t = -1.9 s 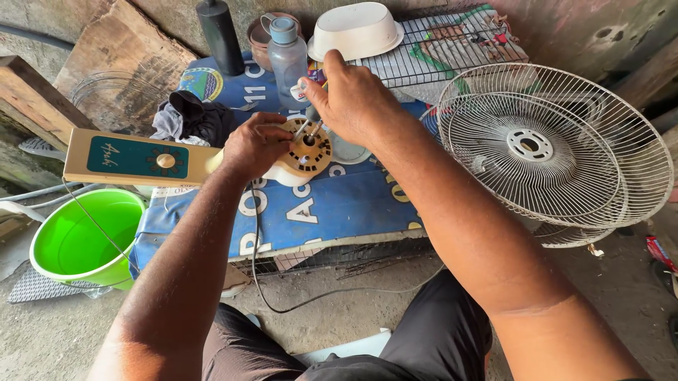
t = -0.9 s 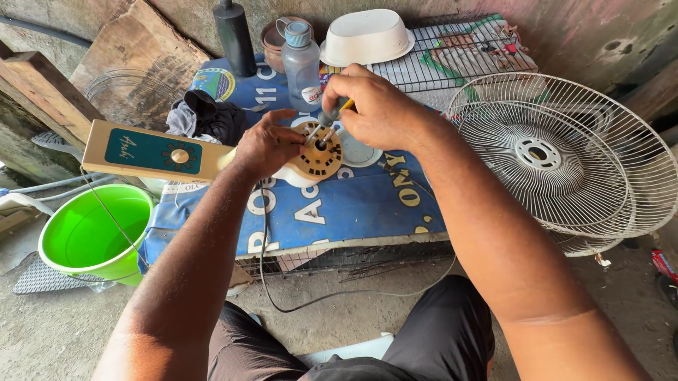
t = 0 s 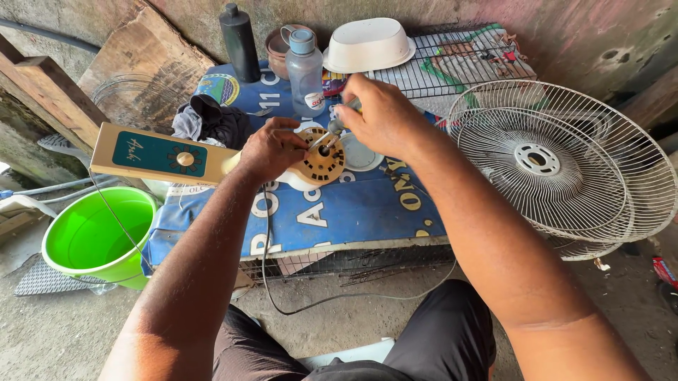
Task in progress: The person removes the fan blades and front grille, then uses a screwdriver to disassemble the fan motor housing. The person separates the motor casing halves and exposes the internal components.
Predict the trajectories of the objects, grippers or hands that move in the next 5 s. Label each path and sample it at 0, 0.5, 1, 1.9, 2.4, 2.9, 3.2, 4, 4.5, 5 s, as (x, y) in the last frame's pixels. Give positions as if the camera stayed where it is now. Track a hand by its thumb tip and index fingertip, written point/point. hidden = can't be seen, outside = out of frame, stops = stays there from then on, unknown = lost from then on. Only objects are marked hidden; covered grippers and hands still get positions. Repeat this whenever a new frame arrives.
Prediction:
yellow and black screwdriver: (339, 123) (340, 123) (340, 118) (369, 150) stops
right hand: (338, 111)/(349, 98) (332, 120)/(333, 103) (341, 125)/(344, 91) (377, 154)/(376, 141) stops

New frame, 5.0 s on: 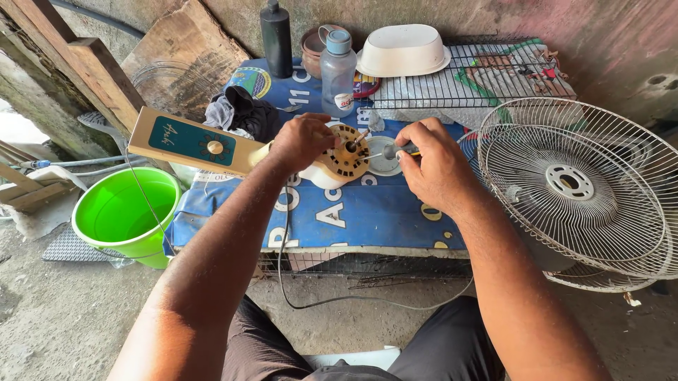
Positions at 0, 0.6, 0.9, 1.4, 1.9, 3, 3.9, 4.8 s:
yellow and black screwdriver: (394, 151) (392, 149) (393, 149) (392, 149) (388, 150) (384, 137) stops
left hand: (335, 149)/(336, 142) (333, 179)/(329, 170) (335, 180)/(325, 172) (346, 172)/(327, 139) (347, 170)/(325, 138) (347, 183)/(317, 117) stops
right hand: (400, 156)/(401, 142) (400, 156)/(401, 143) (401, 155)/(402, 142) (400, 156)/(403, 143) (395, 155)/(398, 142) (381, 117)/(409, 125) (381, 135)/(383, 123) (391, 126)/(407, 124)

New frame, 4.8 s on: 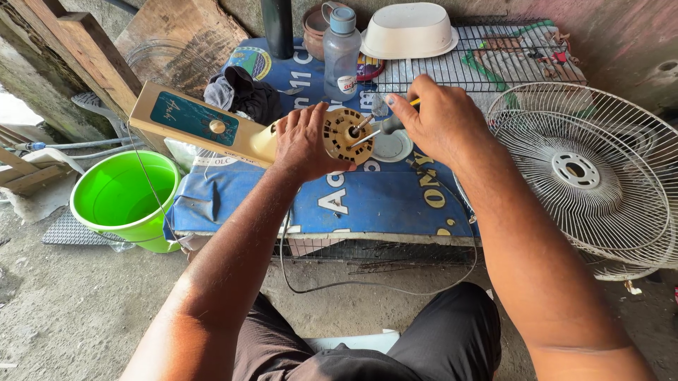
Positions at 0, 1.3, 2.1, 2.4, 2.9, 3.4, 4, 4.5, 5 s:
yellow and black screwdriver: (391, 123) (398, 124) (402, 127) (405, 126) (408, 127) (441, 152) (396, 160) (407, 171) (407, 171)
right hand: (400, 111)/(417, 109) (393, 139)/(395, 106) (396, 122)/(403, 107) (403, 113)/(418, 102) (397, 130)/(406, 103) (443, 163)/(454, 152) (383, 164)/(391, 159) (350, 145)/(357, 147) (351, 145)/(357, 147)

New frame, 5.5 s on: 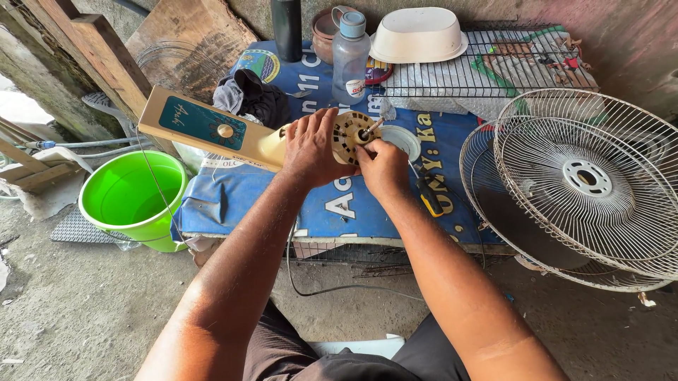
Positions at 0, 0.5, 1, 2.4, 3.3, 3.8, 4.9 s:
round cream vented motor cover: (355, 137) (355, 138) (357, 140) (349, 140) (441, 162) (443, 178) (532, 121)
left hand: (357, 174)/(333, 106) (357, 174)/(334, 107) (356, 175)/(333, 106) (323, 168)/(324, 125) stops
right hand: (357, 149)/(364, 151) (359, 151)/(365, 150) (383, 159)/(387, 157) (346, 177)/(368, 107) (468, 160)/(431, 154) (490, 172)/(422, 163) (599, 134)/(532, 101)

